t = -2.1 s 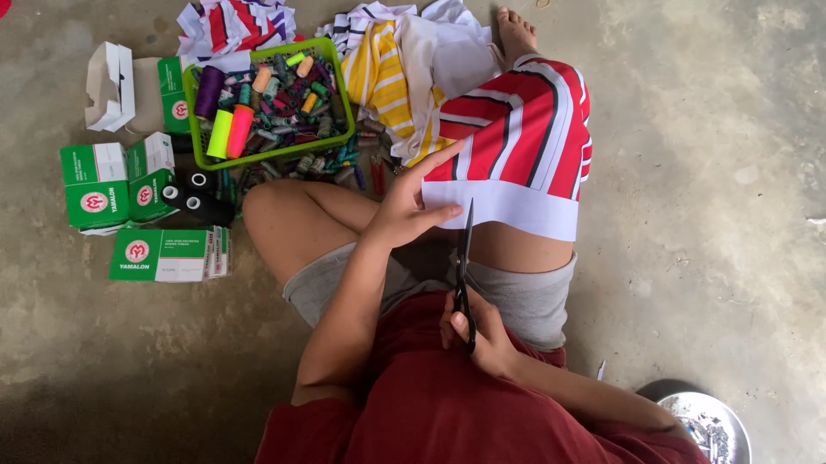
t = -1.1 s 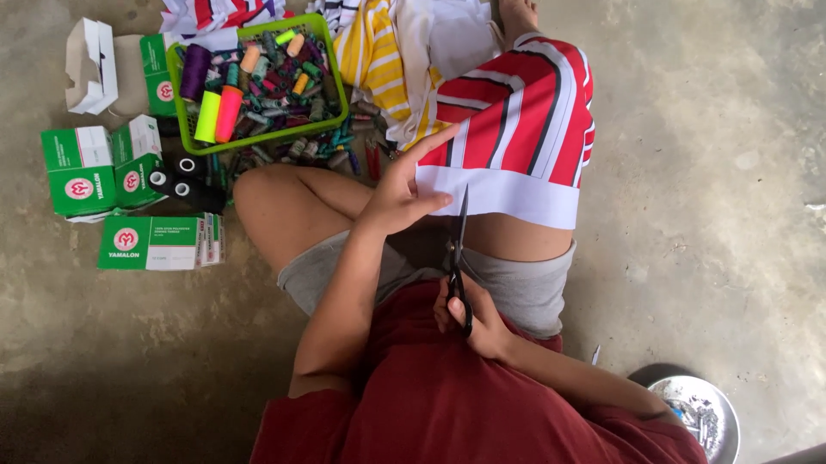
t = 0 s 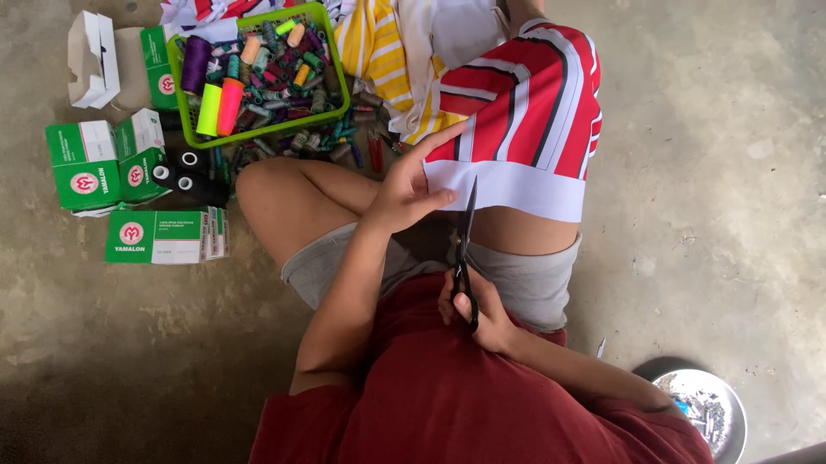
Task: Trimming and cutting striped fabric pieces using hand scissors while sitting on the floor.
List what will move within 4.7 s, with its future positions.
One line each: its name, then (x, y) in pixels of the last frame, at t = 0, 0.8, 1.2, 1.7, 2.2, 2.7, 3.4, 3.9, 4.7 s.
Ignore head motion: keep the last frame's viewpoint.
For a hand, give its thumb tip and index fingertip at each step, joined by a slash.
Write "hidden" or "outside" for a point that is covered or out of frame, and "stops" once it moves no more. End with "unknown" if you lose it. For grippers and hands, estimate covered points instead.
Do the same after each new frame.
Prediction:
black-handled scissors: (462, 250) (600, 200) (690, 42) (788, 64) (476, 267) (481, 281) (612, 133) (554, 182) (454, 266)
red striped fabric with white band: (520, 120) (510, 120) (544, 90) (546, 111) (534, 119) (541, 124) (520, 118) (617, 25) (498, 117)
left hand: (459, 196)/(462, 124) (458, 180)/(456, 123) (492, 99)/(500, 59) (489, 166)/(499, 117) (463, 153)/(467, 96) (447, 145)/(456, 105) (413, 161)/(429, 134) (482, 111)/(498, 31) (437, 197)/(449, 153)
right hand: (457, 292)/(443, 292) (548, 188)/(592, 181) (667, 58)/(669, 70) (702, 131)/(730, 128) (469, 316)/(442, 286) (477, 308)/(458, 279) (622, 151)/(608, 142) (819, 46)/(821, 50) (450, 319)/(435, 290)

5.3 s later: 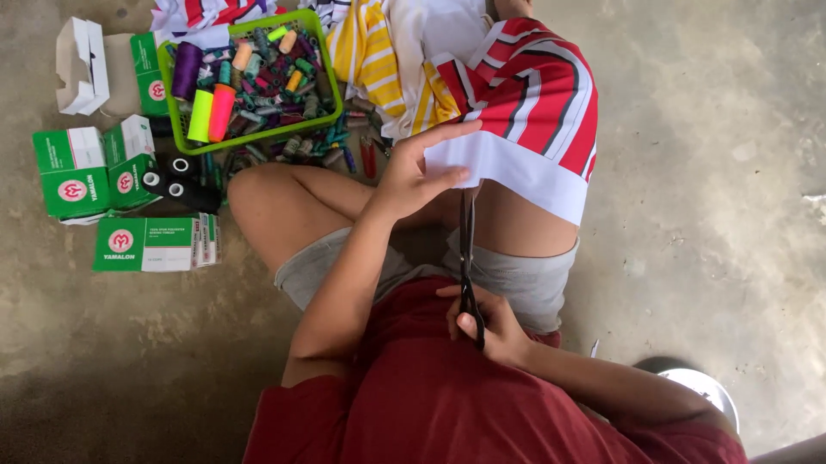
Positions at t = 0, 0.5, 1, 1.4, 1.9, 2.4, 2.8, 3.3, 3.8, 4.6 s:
left hand: (472, 176)/(477, 127) (467, 160)/(480, 127) (469, 180)/(472, 125) (464, 193)/(467, 130) (455, 195)/(463, 130) (461, 204)/(464, 130) (461, 211)/(464, 135) (460, 214)/(462, 138) (458, 210)/(460, 133) (460, 200)/(463, 133)
right hand: (459, 314)/(439, 294) (455, 294)/(434, 287) (455, 299)/(437, 287) (454, 296)/(436, 293) (449, 297)/(438, 299) (450, 297)/(438, 302) (451, 294)/(440, 301) (447, 295)/(442, 306) (446, 295)/(443, 308) (452, 292)/(441, 302)

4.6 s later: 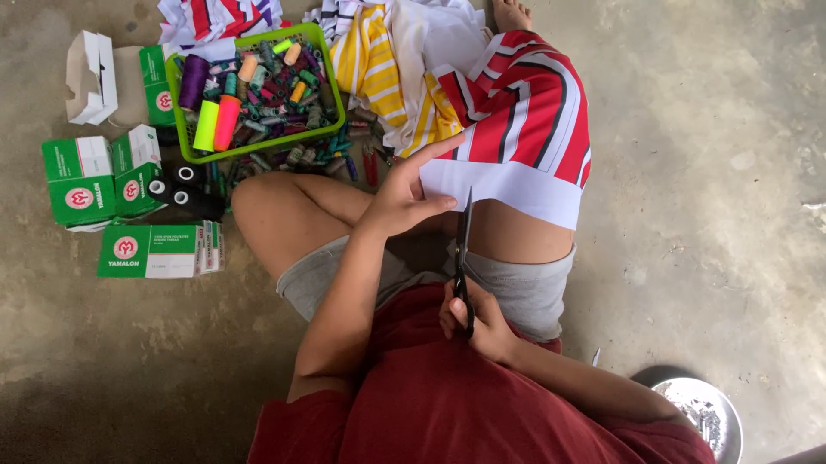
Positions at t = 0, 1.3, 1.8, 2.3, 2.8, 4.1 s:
black-handled scissors: (462, 255) (462, 243) (464, 244) (463, 243) (465, 243) (475, 235)
left hand: (460, 205)/(462, 140) (457, 213)/(458, 143) (458, 214)/(457, 145) (459, 213)/(458, 145) (467, 165)/(471, 134) (476, 200)/(467, 139)
right hand: (452, 297)/(441, 307) (452, 281)/(444, 286) (451, 282)/(449, 294) (446, 280)/(449, 296) (452, 279)/(451, 293) (461, 274)/(459, 283)

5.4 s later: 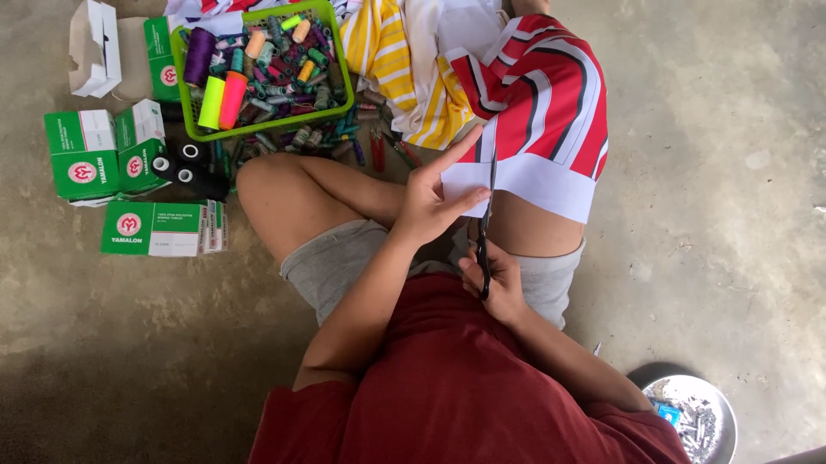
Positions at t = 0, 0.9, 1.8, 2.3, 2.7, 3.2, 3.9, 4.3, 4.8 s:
black-handled scissors: (484, 222) (483, 221) (611, 145) (822, 145) (702, 162) (596, 219) (529, 229) (515, 220) (502, 220)
red striped fabric with white band: (536, 116) (536, 116) (542, 111) (620, 96) (558, 150) (560, 127) stops
left hand: (490, 195)/(480, 131) (490, 194)/(481, 129) (486, 181)/(483, 89) (532, 117)/(545, 73) (504, 207)/(526, 187) (520, 153)/(524, 99) (509, 165)/(529, 102) (513, 172)/(529, 108) (505, 181)/(523, 107)
right hand: (461, 260)/(470, 272) (460, 257)/(470, 272) (565, 193)/(601, 197) (768, 119)/(785, 141) (647, 217)/(654, 225) (603, 275)/(552, 252) (533, 285)/(516, 302) (505, 279)/(489, 289) (482, 273)/(470, 273)

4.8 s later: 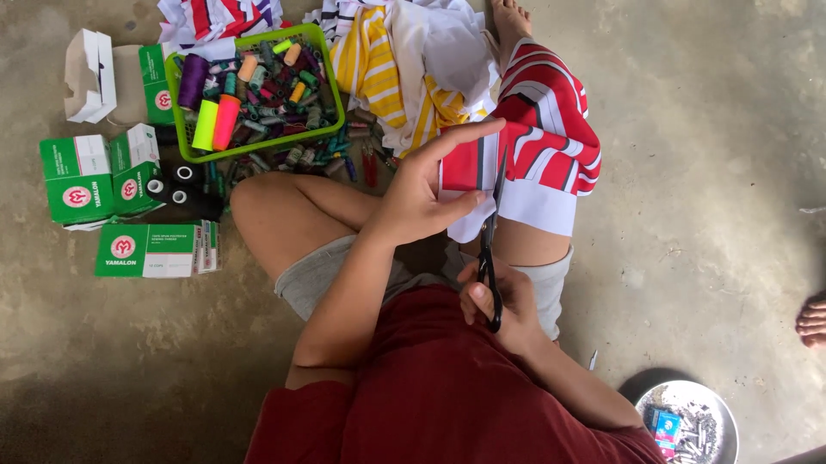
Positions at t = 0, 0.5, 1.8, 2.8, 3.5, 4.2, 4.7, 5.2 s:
black-handled scissors: (489, 232) (486, 236) (483, 247) (487, 247) (485, 254) (512, 254) (564, 170) (813, 197)
red striped fabric with white band: (536, 144) (532, 144) (525, 143) (524, 144) (524, 147) (510, 139) (521, 144) (615, 124)
left hand: (488, 195)/(501, 124) (481, 206)/(492, 127) (479, 211)/(486, 129) (480, 221)/(483, 133) (481, 226)/(486, 138) (458, 185)/(448, 97) (462, 183)/(472, 157) (490, 133)/(515, 116)
right hand: (472, 284)/(461, 285) (469, 280)/(461, 287) (461, 282)/(462, 295) (464, 289)/(465, 301) (461, 286)/(464, 298) (507, 288)/(531, 289) (542, 214)/(567, 232) (792, 153)/(796, 175)

